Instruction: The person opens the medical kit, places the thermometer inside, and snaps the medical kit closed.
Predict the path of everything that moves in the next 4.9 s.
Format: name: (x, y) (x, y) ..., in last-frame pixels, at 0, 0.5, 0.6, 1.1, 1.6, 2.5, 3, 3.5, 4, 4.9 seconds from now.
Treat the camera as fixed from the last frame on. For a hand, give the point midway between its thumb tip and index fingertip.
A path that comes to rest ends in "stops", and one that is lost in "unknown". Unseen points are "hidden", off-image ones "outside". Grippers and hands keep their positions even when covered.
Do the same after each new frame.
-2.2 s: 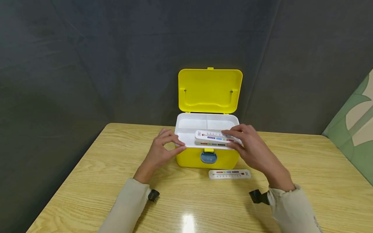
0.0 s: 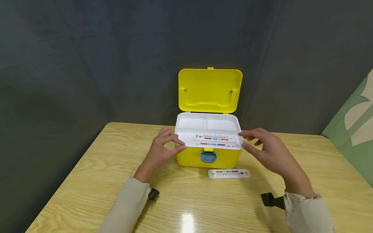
white thermometer with colored labels: (229, 173) (229, 173) (229, 173) (228, 174) (224, 178) (221, 182) (221, 179) (220, 175) (221, 170) (218, 159)
right hand: (245, 141) (249, 156) (247, 160) (239, 177) (235, 181) (231, 183) (232, 181) (232, 178) (234, 174) (231, 162)

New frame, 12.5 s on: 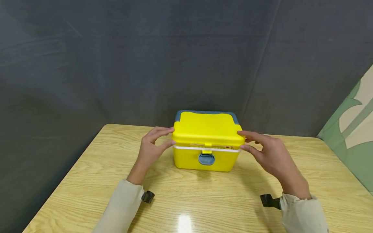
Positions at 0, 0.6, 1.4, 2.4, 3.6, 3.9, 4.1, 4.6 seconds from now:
left hand: (178, 137) (179, 142) (181, 144) (181, 143) stops
right hand: (244, 142) (244, 147) (222, 162) (213, 157) (214, 154) (214, 153) (215, 150) (211, 149)

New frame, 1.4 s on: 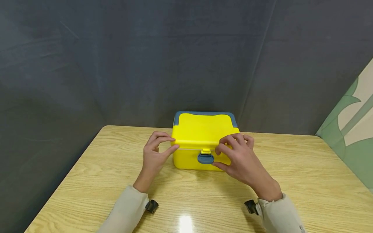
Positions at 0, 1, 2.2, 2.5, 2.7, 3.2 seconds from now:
right hand: (221, 162) (212, 157) (213, 154) (213, 153) (214, 149) (210, 149)

